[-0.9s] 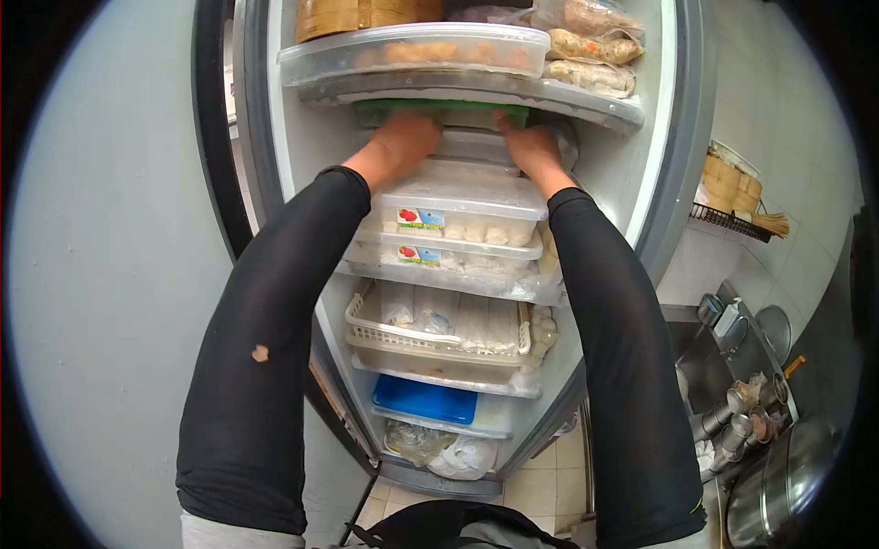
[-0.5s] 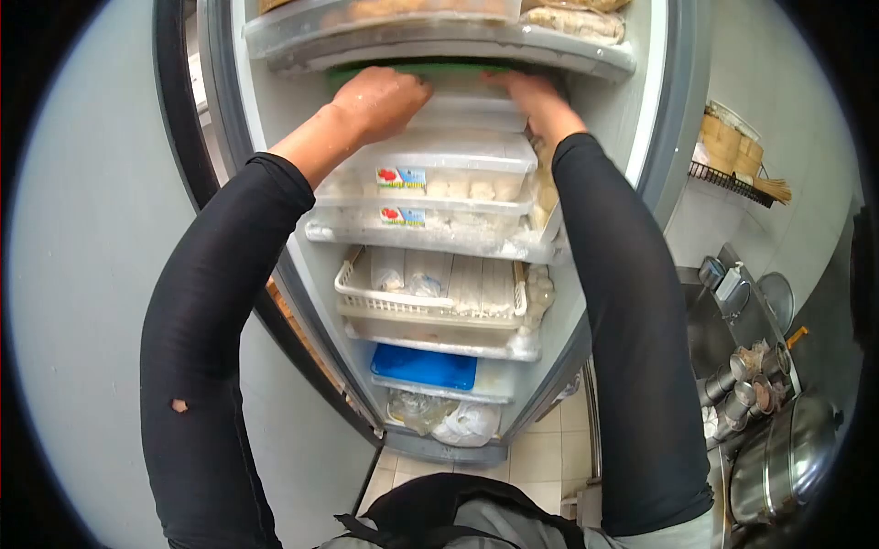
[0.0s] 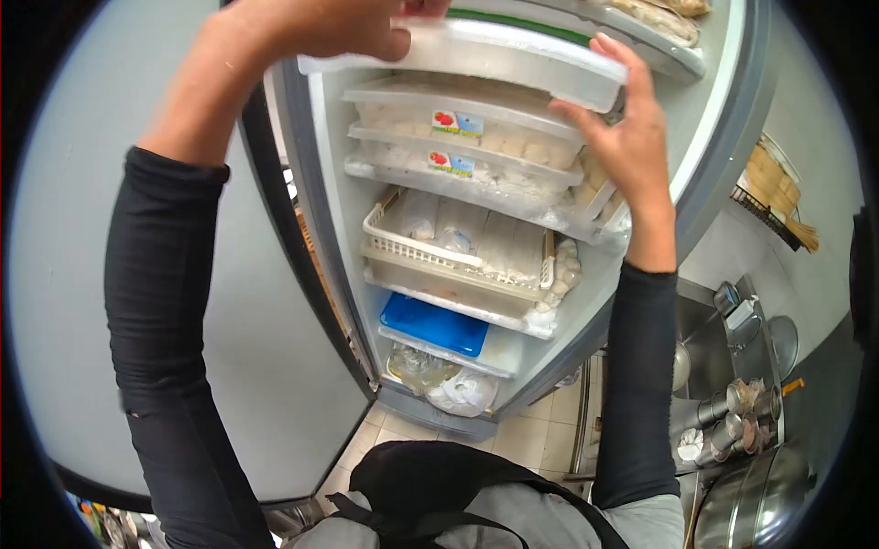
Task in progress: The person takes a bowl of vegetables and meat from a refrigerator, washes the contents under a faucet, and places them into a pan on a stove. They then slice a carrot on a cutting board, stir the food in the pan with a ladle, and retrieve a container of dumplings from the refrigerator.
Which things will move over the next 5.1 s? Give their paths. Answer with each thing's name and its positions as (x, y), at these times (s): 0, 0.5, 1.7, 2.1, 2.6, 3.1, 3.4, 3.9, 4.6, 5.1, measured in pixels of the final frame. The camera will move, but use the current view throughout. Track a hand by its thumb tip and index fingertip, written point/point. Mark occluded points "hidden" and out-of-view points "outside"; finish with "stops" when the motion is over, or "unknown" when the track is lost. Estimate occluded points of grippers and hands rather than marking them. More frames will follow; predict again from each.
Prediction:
clear lidded dumpling container: (474, 58) (531, 70) (412, 531) outside outside (226, 451) (171, 423) (116, 340) (123, 278) (112, 259)
gray refrigerator door: (240, 316) (240, 316) (156, 394) (401, 401) (396, 393) (396, 393) hidden hidden hidden hidden
left hand: (402, 30)/(430, 17) (361, 73)/outside (132, 524)/(116, 489) outside/(252, 542) (324, 528)/(318, 520) (233, 468)/(248, 466) (190, 446)/(193, 440) (137, 369)/(140, 368) (121, 311)/(126, 312) (116, 292)/(121, 292)
right hand: (558, 98)/(600, 42) (698, 167)/(686, 97) outside/(467, 538) outside outside (281, 448)/(277, 444) (223, 408)/(224, 410) (215, 333)/(219, 329) (170, 231)/(169, 228) (175, 234)/(172, 230)

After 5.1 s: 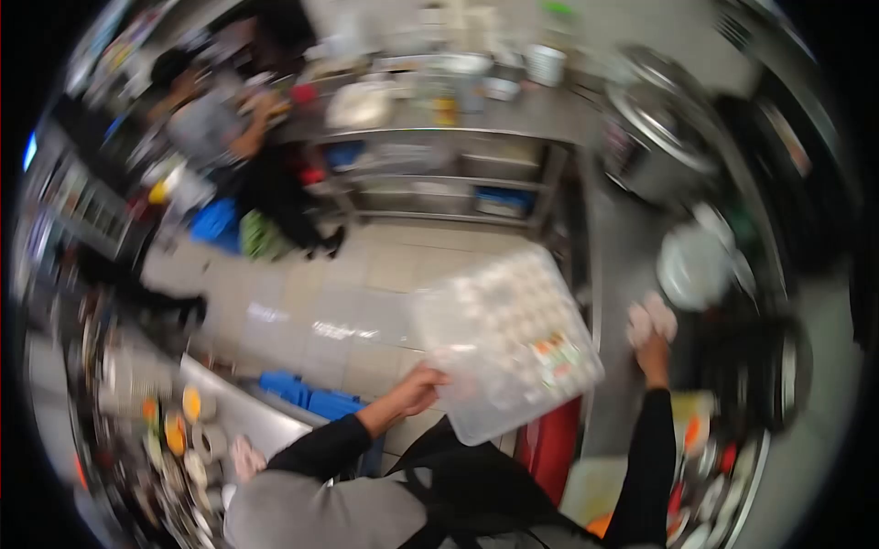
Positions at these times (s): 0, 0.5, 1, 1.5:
clear lidded dumpling container: (505, 343) (531, 289) (600, 336) (599, 356)
pink cleaning cloth: (651, 320) (616, 409) (610, 430) (610, 430)
left hand: (445, 379)/(459, 359) (519, 322)/(530, 301) (589, 350)/(593, 334) (424, 388)/(418, 382)
right hand: (643, 334)/(648, 316) (598, 417)/(602, 409) (562, 452)/(580, 437) (535, 424)/(540, 402)

